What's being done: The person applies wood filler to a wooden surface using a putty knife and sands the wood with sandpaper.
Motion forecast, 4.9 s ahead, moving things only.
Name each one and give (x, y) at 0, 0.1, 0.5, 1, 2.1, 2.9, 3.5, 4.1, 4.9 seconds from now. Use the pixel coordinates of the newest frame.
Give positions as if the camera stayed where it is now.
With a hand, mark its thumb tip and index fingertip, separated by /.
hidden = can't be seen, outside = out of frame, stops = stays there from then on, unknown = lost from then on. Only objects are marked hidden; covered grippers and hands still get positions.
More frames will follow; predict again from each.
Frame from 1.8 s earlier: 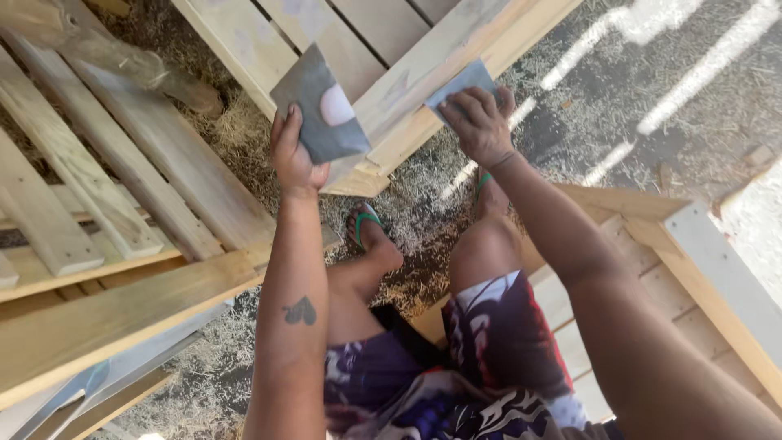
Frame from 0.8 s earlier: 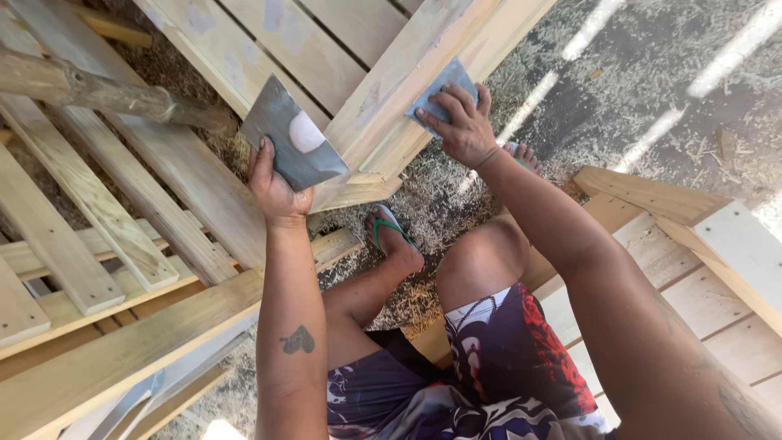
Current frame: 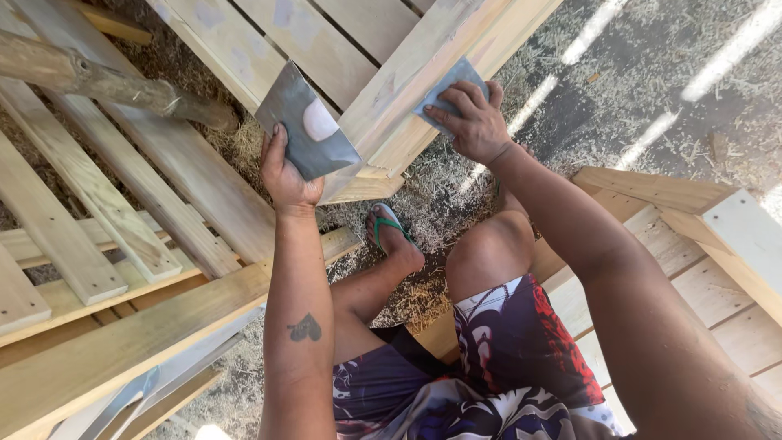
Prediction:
metal scraper blade with blob of pink filler: (304, 123) (304, 125) (361, 186) (349, 337) (307, 136) (314, 134) (315, 135) (319, 129) (365, 228)
plain metal scraper blade (putty knife): (450, 95) (449, 98) (506, 177) (494, 343) (454, 89) (449, 90) (472, 109) (448, 93) (507, 228)
left hand: (275, 129)/(282, 104) (276, 132)/(283, 109) (334, 219)/(309, 186) (325, 370)/(295, 325) (287, 147)/(277, 125) (294, 141)/(289, 120) (295, 142)/(290, 121) (297, 137)/(296, 117) (344, 251)/(321, 220)
right hand: (446, 128)/(425, 112) (449, 131)/(428, 116) (512, 197)/(498, 168) (511, 356)/(478, 352) (448, 116)/(429, 103) (450, 125)/(427, 109) (472, 145)/(451, 132) (440, 119)/(427, 108) (520, 251)/(517, 205)

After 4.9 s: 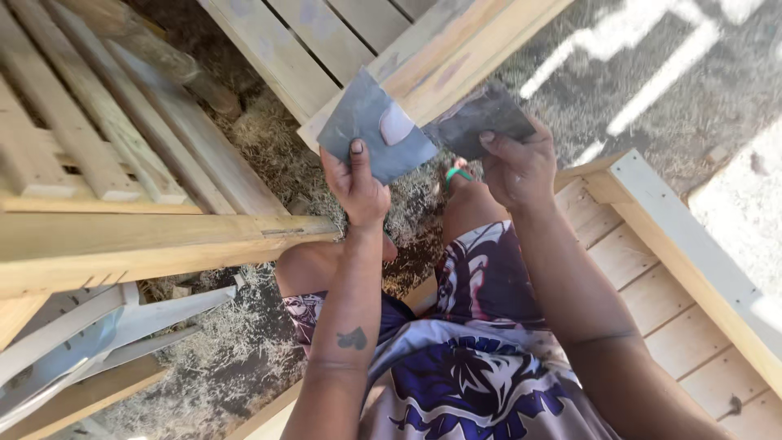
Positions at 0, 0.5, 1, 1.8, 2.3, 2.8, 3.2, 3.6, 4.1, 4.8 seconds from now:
metal scraper blade with blob of pink filler: (374, 128) (289, 179) (282, 247) (308, 190) (277, 178) (273, 182) (277, 183) (285, 180) (284, 177) (287, 172)
plain metal scraper blade (putty knife): (479, 122) (435, 190) (502, 195) (375, 230) (393, 199) (383, 188) (383, 188) (379, 184) (380, 192) (392, 184)
left hand: (355, 144)/(340, 119) (267, 213)/(251, 187) (261, 267)/(250, 241) (293, 197)/(294, 184) (270, 199)/(249, 178) (252, 188)/(252, 170) (256, 187)/(257, 170) (264, 185)/(264, 168) (262, 180)/(262, 162) (268, 176)/(269, 158)
right hand: (487, 142)/(487, 103) (446, 206)/(431, 189) (502, 201)/(504, 169) (382, 233)/(364, 229) (398, 199)/(400, 196) (385, 188)/(388, 182) (384, 187)/(388, 178) (372, 185)/(385, 175) (386, 189)/(388, 188) (407, 178)/(402, 175)

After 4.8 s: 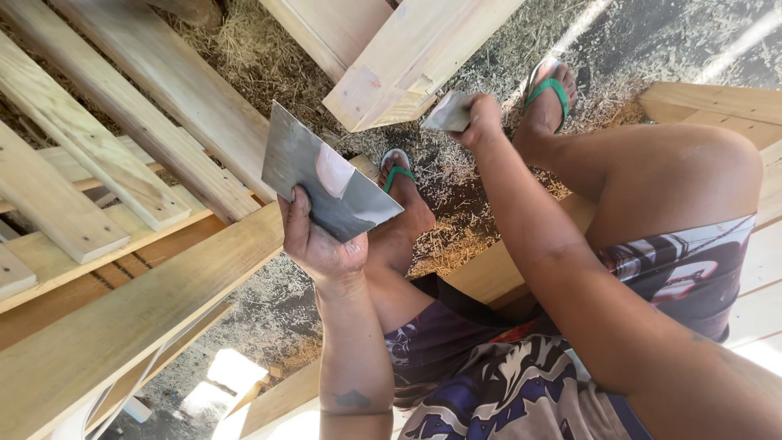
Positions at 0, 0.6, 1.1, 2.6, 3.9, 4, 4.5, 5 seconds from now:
metal scraper blade with blob of pink filler: (321, 175) (325, 166) (357, 307) (316, 228) (302, 242) (318, 249) (383, 323) (464, 308)
plain metal scraper blade (putty knife): (450, 111) (497, 60) (447, 314) (457, 66) (387, 195) (403, 221) (529, 283) (500, 280)
left hand: (296, 191)/(289, 156) (301, 196)/(283, 162) (343, 334)/(316, 305) (287, 249)/(272, 215) (283, 261)/(266, 231) (299, 275)/(278, 244) (368, 363)/(336, 311) (438, 329)/(421, 278)
right hand: (471, 101)/(464, 97) (504, 67)/(516, 47) (481, 328)/(429, 325) (470, 76)/(464, 43) (397, 200)/(379, 180) (424, 233)/(405, 212) (552, 292)/(513, 273) (481, 227)/(466, 172)

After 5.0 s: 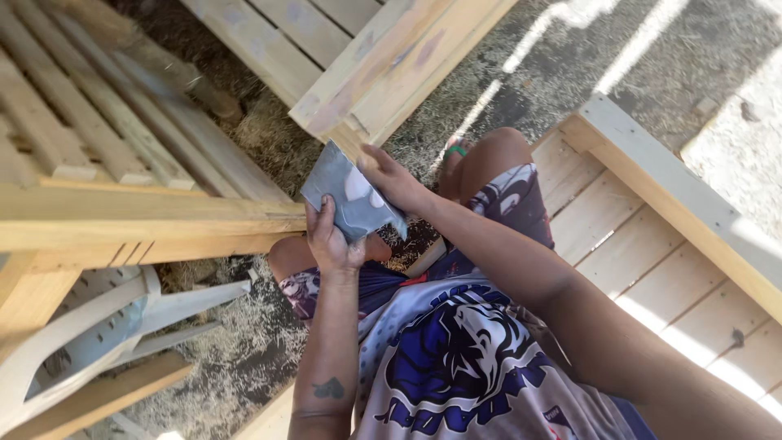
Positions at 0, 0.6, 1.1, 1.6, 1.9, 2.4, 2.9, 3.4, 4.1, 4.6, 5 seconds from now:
metal scraper blade with blob of pink filler: (347, 194) (352, 209) (346, 210) (353, 192) (303, 207) (251, 230) (249, 226) (271, 201) (294, 168) (265, 178) (273, 180)
plain metal scraper blade (putty knife): (393, 220) (412, 170) (409, 176) (422, 195) (427, 154) (444, 168) (416, 184) (397, 194) (351, 200) (400, 131) (391, 123)
left hand: (328, 199)/(320, 175) (329, 217)/(331, 198) (328, 218)/(334, 202) (331, 201)/(340, 183) (289, 221)/(296, 205) (239, 248)/(241, 227) (238, 246)/(240, 223) (252, 219)/(258, 199) (277, 186)/(296, 183) (232, 192)/(239, 163) (246, 188)/(255, 165)
right hand: (365, 165)/(362, 148) (408, 167)/(400, 159) (405, 173)/(403, 169) (414, 163)/(402, 160) (429, 148)/(422, 132) (448, 163)/(437, 144) (418, 176)/(410, 152) (404, 190)/(395, 172) (371, 205)/(335, 196) (410, 128)/(400, 117) (405, 119)/(396, 110)

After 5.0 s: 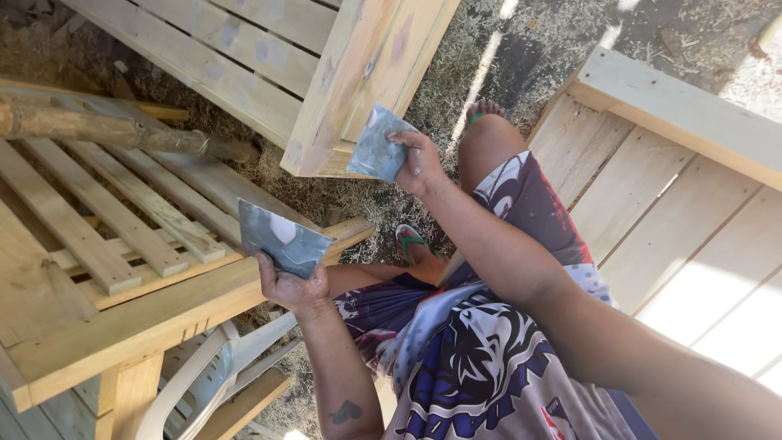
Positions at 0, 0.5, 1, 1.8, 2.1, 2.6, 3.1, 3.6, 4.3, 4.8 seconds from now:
metal scraper blade with blob of pink filler: (280, 238) (291, 208) (301, 201) (306, 223) (308, 221) (309, 216) (305, 223) (307, 224) (313, 224) (312, 237)
plain metal scraper blade (putty knife): (381, 144) (377, 131) (376, 112) (362, 81) (359, 92) (380, 97) (375, 96) (373, 90) (394, 95) (379, 81)
left hand: (256, 256)/(261, 228) (268, 225)/(271, 196) (276, 219)/(284, 189) (286, 240)/(290, 215) (289, 237)/(294, 213) (290, 232)/(294, 205) (286, 237)/(290, 213) (288, 236)/(292, 213) (293, 241)/(297, 216) (292, 253)/(296, 229)
right hand: (394, 138)/(384, 128) (388, 124)/(385, 119) (384, 103)/(383, 101) (354, 81)/(353, 68) (360, 97)/(352, 83) (388, 97)/(390, 86) (385, 94)/(387, 88) (381, 87)/(382, 79) (400, 95)/(404, 91) (385, 78)/(392, 76)

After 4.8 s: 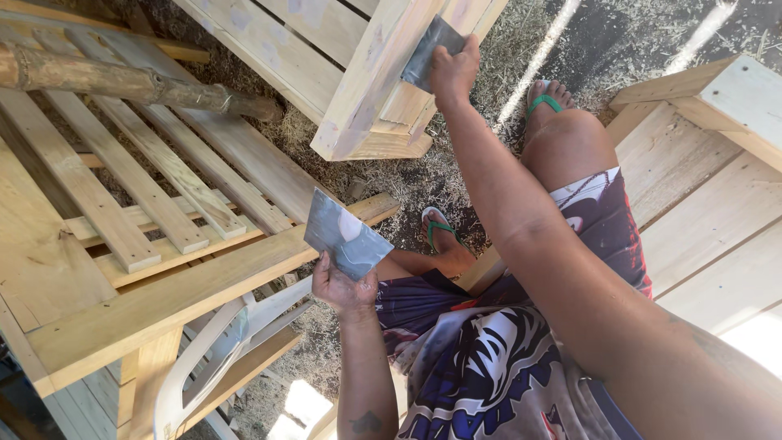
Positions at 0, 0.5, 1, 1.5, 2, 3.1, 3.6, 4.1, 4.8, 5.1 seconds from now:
metal scraper blade with blob of pink filler: (343, 236) (343, 237) (438, 219) (449, 239) (362, 261) outside outside outside outside outside
plain metal scraper blade (putty knife): (433, 54) (475, 34) (432, 169) (445, 161) (442, 238) (495, 7) outside outside outside outside
left hand: (322, 254)/(326, 224) (322, 259)/(323, 227) (405, 222)/(401, 183) (410, 248)/(401, 207) (339, 283)/(323, 253) outside outside outside outside outside
right hand: (440, 51)/(448, 49) (466, 44)/(472, 41) (422, 146)/(410, 97) (457, 154)/(434, 122) (457, 252)/(444, 225) (500, 16)/(470, 7) outside outside outside outside

